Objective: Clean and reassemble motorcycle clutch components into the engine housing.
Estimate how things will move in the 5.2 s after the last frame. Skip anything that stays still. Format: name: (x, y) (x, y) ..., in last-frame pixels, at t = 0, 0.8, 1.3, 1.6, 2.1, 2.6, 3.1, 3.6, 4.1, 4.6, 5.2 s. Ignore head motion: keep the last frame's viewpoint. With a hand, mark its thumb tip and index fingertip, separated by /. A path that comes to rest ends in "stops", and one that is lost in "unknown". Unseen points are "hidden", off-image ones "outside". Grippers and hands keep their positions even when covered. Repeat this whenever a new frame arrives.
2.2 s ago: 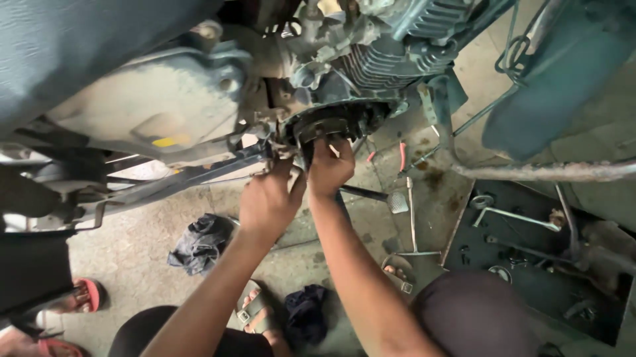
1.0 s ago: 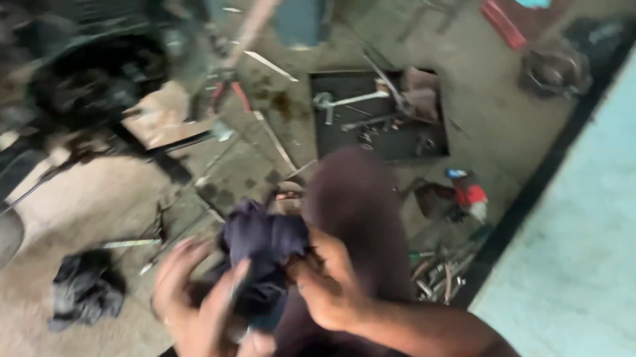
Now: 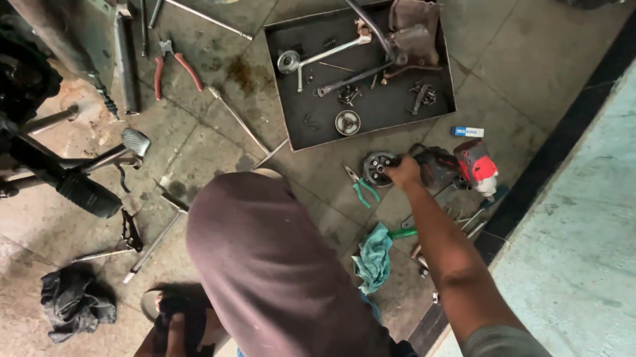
dark navy rag: hidden (220, 275) (196, 272) stops
round clutch plate assembly: (380, 169) (378, 72) outside outside outside outside outside outside outside outside outside
right hand: (384, 169)/(397, 158) (393, 103)/(428, 51) outside outside outside outside unknown

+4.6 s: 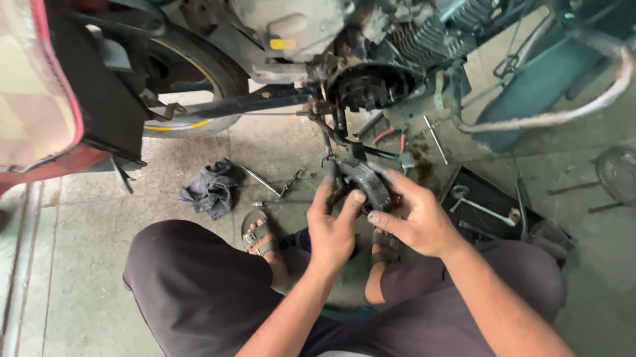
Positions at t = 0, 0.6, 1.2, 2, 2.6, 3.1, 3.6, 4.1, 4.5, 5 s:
round clutch plate assembly: (365, 185) (379, 163) (351, 128) (364, 108) (362, 104) (358, 101) stops
left hand: (359, 197)/(343, 171) (369, 165)/(359, 162) (335, 131)/(342, 134) (356, 111)/(361, 123) (352, 109)/(355, 120) (351, 105)/(351, 115) (350, 100)/(346, 114) (349, 100)/(346, 116) (349, 101)/(347, 117) (349, 102)/(345, 112)
right hand: (372, 222)/(373, 171) (400, 186)/(397, 149) (368, 149)/(366, 149) (378, 114)/(377, 113) (373, 109)/(373, 108) (370, 108)/(369, 109) stops

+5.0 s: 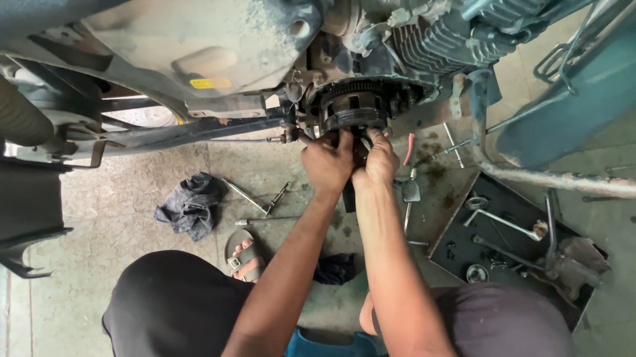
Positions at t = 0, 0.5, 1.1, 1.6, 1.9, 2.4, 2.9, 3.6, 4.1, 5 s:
round clutch plate assembly: (354, 120) (356, 120) (353, 116) (356, 117) (358, 107) (356, 114) stops
left hand: (346, 129)/(340, 140) (346, 130)/(341, 147) (346, 128)/(341, 143) (348, 126)/(341, 142) (347, 123)/(342, 138) (346, 130)/(345, 144) (347, 123)/(347, 132) (351, 127)/(348, 136) (348, 126)/(352, 135) (348, 123)/(346, 131)

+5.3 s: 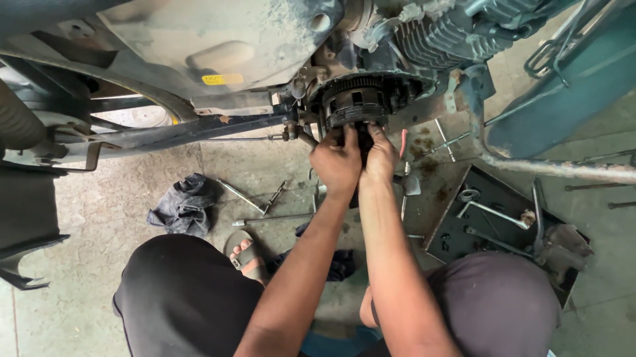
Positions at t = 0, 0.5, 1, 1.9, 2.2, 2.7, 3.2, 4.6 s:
round clutch plate assembly: (358, 115) (356, 121) (357, 125) (402, 148) (394, 141) (370, 146) (366, 144) (360, 138)
left hand: (350, 124)/(347, 133) (346, 131)/(352, 137) (345, 135)/(351, 137) (375, 159)/(380, 149) (378, 162)/(382, 155) (359, 155)/(365, 155) (358, 154)/(361, 145) (350, 147)/(357, 159)
right hand: (372, 124)/(368, 119) (365, 123)/(366, 126) (370, 131)/(368, 137) (431, 168)/(424, 137) (415, 160)/(414, 143) (384, 154)/(384, 143) (378, 152)/(378, 151) (378, 148)/(376, 145)

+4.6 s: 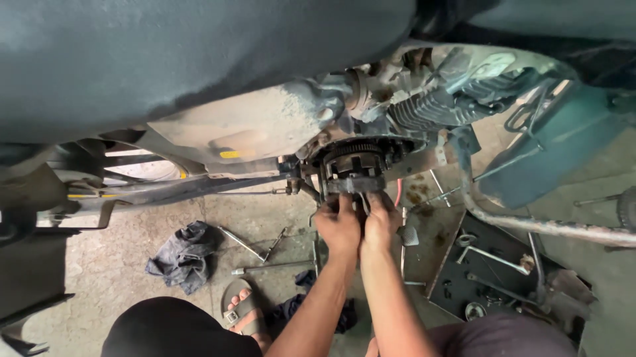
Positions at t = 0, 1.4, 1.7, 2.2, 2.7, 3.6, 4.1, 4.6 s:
round clutch plate assembly: (355, 184) (358, 195) (349, 188) (311, 204) (349, 188) (344, 171) (341, 169) (340, 168)
left hand: (346, 193)/(353, 204) (348, 200)/(357, 204) (338, 199)/(345, 200) (294, 210)/(304, 211) (336, 193)/(344, 197) (333, 179)/(339, 187) (331, 177)/(334, 184) (333, 177)/(333, 184)
right hand: (371, 193)/(369, 190) (370, 201)/(369, 202) (375, 195)/(373, 193) (351, 161)/(354, 165) (371, 203)/(368, 202) (358, 178)/(359, 176) (356, 177)/(357, 174) (354, 176)/(351, 175)

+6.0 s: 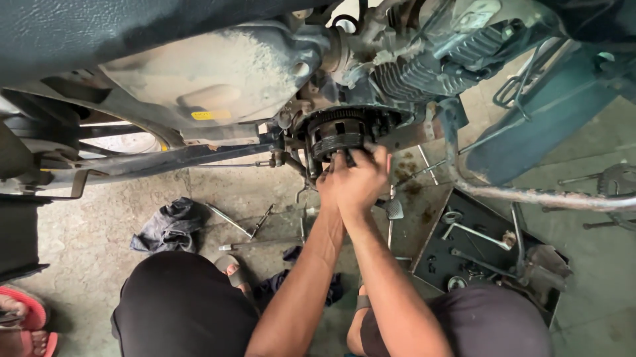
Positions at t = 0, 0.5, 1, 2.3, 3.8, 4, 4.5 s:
round clutch plate assembly: (338, 145) (339, 142) (344, 142) (342, 145) (346, 154) stops
right hand: (342, 153)/(351, 149) (345, 149)/(354, 145) (346, 151)/(357, 144) (345, 153)/(353, 152) (357, 158)/(356, 164) stops

